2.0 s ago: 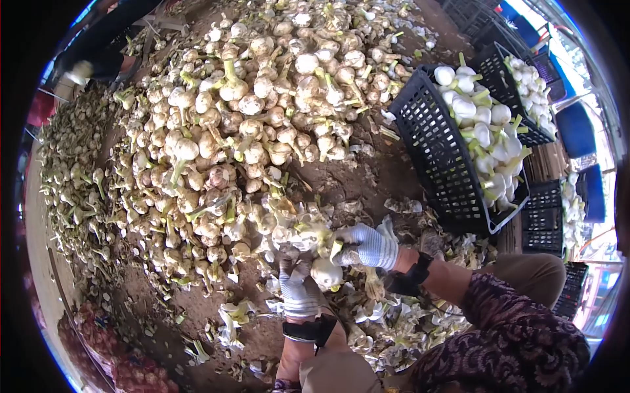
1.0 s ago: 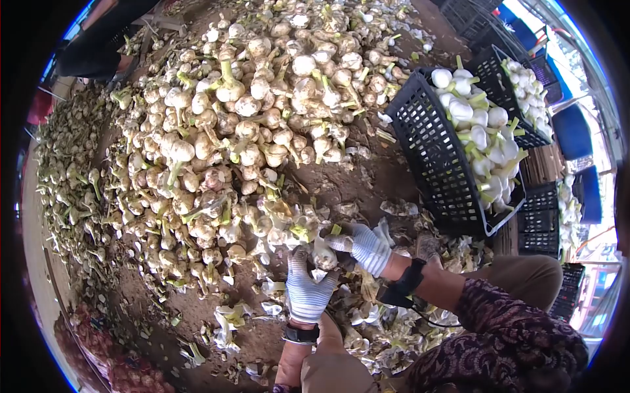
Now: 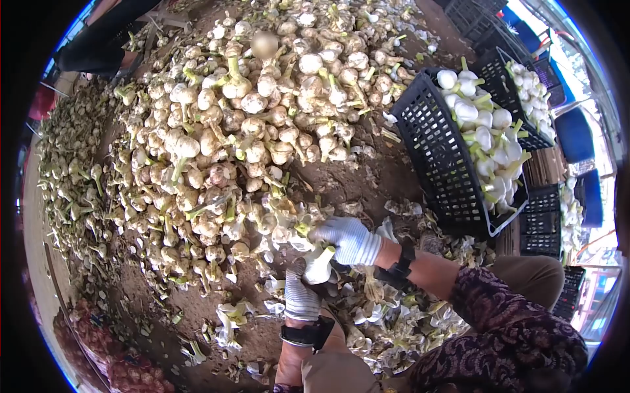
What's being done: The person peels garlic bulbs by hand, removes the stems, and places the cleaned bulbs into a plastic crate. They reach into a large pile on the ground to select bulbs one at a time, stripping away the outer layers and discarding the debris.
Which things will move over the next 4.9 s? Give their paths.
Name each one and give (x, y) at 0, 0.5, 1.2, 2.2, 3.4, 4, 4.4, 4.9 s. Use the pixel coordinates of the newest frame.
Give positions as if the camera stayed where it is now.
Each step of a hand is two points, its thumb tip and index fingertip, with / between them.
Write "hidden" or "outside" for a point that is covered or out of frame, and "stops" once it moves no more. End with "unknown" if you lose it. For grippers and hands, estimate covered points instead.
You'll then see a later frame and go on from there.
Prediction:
garlic bulb with short green stem: (318, 268) (321, 271) (350, 239) (476, 200) hidden hidden hidden hidden
small garlic bulb with stem: hidden hidden hidden hidden hidden (276, 251) (273, 268) (281, 269)
left hand: (297, 257)/(325, 260) (293, 259)/(285, 254) (289, 266)/(288, 261) (354, 299)/(349, 281) (287, 295)/(284, 285) (278, 284)/(255, 259) (288, 287)/(268, 256) (297, 280)/(276, 257)
right hand: (333, 246)/(314, 237) (331, 249)/(326, 246) (368, 229)/(365, 234) (496, 203)/(493, 196) (361, 304)/(349, 296) (302, 243)/(294, 234) (282, 256)/(278, 235) (287, 260)/(279, 238)

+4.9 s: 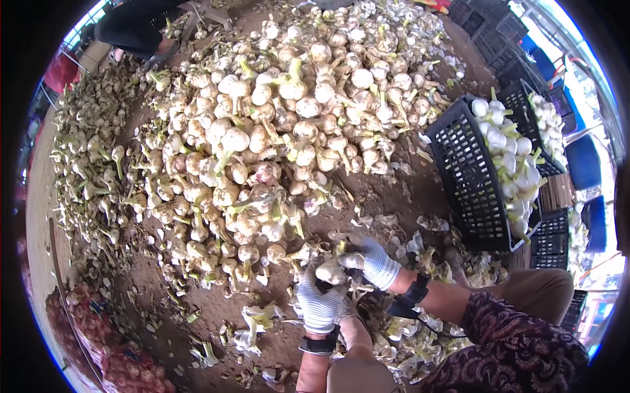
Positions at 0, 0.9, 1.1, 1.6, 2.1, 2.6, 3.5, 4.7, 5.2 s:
small garlic bulb with stem: (332, 271) (323, 272) (317, 269) hidden hidden hidden hidden hidden hidden
large garlic bulb with green stem: hidden hidden hidden hidden hidden hidden hidden (353, 261) (367, 269)
left hand: (347, 282)/(325, 260) (303, 280)/(321, 266) (308, 281)/(320, 261) (234, 363)/(238, 344) (211, 334)/(197, 318) (237, 171)/(214, 158) (315, 259)/(306, 240) (374, 272)/(335, 239) (393, 282)/(344, 242)
right hand: (342, 262)/(333, 241) (343, 265)/(330, 248) (336, 272)/(328, 250) (339, 257)/(333, 239) (299, 102)/(301, 82) (256, 128)/(254, 110) (280, 176)/(272, 166) (358, 248)/(355, 224) (368, 257)/(362, 228)

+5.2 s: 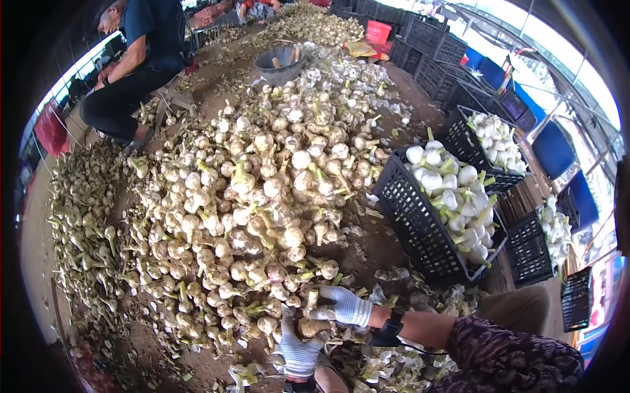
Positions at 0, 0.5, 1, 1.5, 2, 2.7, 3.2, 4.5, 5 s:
large garlic bulb with green stem: (312, 325) (311, 324) (310, 321) (309, 325) (316, 334) (332, 324) (340, 303) (466, 226) (466, 226)
left hand: (333, 333)/(290, 306) (310, 333)/(296, 309) (317, 331)/(296, 309) (292, 323)/(306, 316) (300, 338)/(312, 323) (313, 324)/(301, 311) (342, 361)/(335, 341) (333, 335)/(324, 319) (342, 331)/(323, 309)
right hand: (312, 316)/(305, 293) (323, 319)/(311, 300) (321, 320)/(317, 311) (322, 323)/(312, 312) (322, 319)/(310, 311) (337, 306)/(332, 308) (349, 291)/(346, 294) (355, 300)/(349, 295) (337, 307)/(334, 298)

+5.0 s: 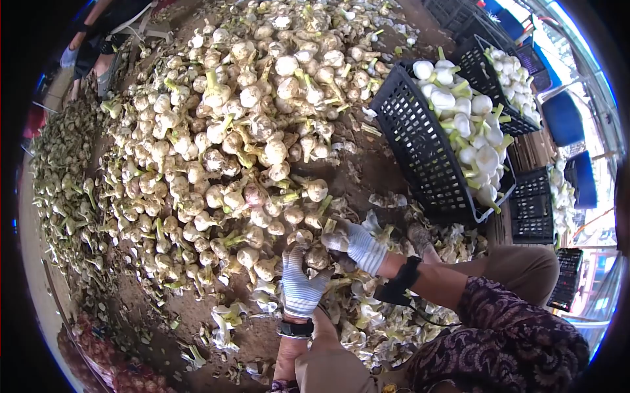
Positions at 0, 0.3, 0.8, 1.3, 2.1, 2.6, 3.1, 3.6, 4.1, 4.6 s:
garlic bulb with pale stem: (317, 256) (316, 259) (315, 260) (306, 260) (309, 274) (305, 257) (312, 262) (309, 260) (306, 262) (315, 275)
left hand: (330, 268)/(308, 241) (325, 268)/(304, 243) (324, 269)/(304, 243) (316, 275)/(297, 245) (287, 259)/(316, 260) (300, 263)/(304, 245) (324, 269)/(299, 247) (325, 269)/(297, 247) (282, 260)/(307, 253) (298, 263)/(319, 261)
right hand: (324, 238)/(322, 226) (320, 240)/(317, 221) (319, 242)/(315, 224) (320, 250)/(312, 220) (327, 251)/(309, 243) (335, 249)/(326, 229) (316, 241)/(315, 233) (315, 242)/(309, 231) (320, 249)/(314, 224) (325, 255)/(308, 247)

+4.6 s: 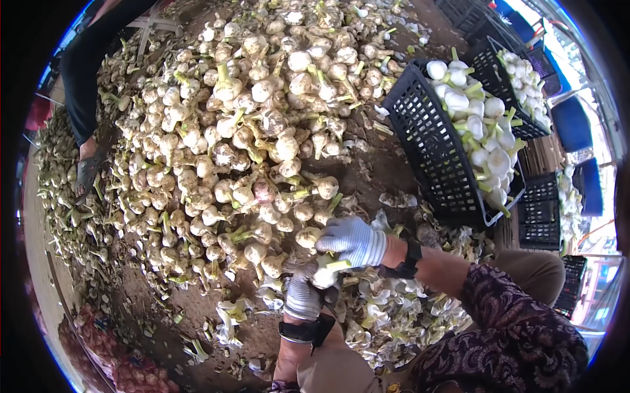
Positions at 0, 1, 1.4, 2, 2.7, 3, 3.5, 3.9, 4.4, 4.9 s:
garlic bulb with pale stem: (324, 274) (326, 244) (339, 227) (348, 211) (331, 237) (337, 226) (342, 242) (455, 147) hidden hidden
round garlic bulb with green stem: (328, 187) (328, 187) (328, 187) (328, 187) (328, 187) (328, 187) (328, 187) (328, 187) (328, 187) (308, 241)
left hand: (308, 261)/(329, 260) (325, 276)/(320, 267) (340, 269)/(343, 261) (303, 265)/(300, 258) (291, 265)/(304, 262) (326, 250)/(301, 232) (316, 237)/(324, 240) (323, 247)/(330, 252) (368, 297)/(368, 290) (312, 252)/(298, 234)
right hand: (334, 254)/(319, 245) (341, 228)/(339, 228) (354, 211)/(352, 210) (370, 191)/(354, 199) (348, 219)/(331, 223) (358, 217)/(345, 222) (375, 229)/(367, 232) (479, 162)/(472, 151) (350, 191)/(343, 170) (320, 240)/(315, 223)

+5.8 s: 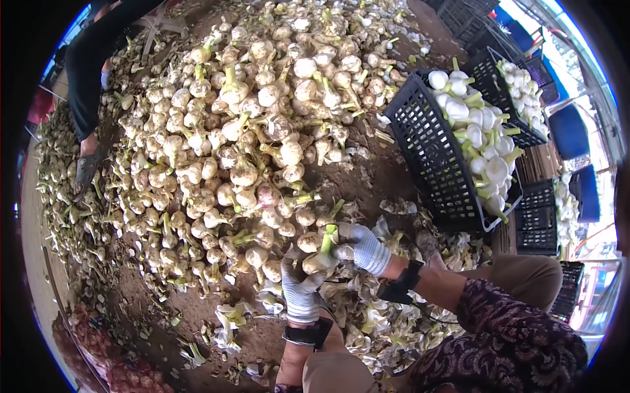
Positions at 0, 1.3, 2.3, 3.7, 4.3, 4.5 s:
round garlic bulb with green stem: (318, 263) (324, 259) (336, 223) hidden hidden hidden
garlic bulb with brownish skin: hidden hidden hidden (321, 261) (311, 267) (305, 261)
left hand: (305, 266)/(302, 250) (300, 260)/(310, 243) (315, 285)/(303, 273) (330, 274)/(311, 254) (300, 270)/(304, 253) (279, 260)/(305, 252)
right hand: (333, 254)/(323, 238) (335, 244)/(326, 236) (356, 210)/(356, 203) (322, 245)/(320, 240) (330, 260)/(318, 232) (326, 258)/(316, 231)

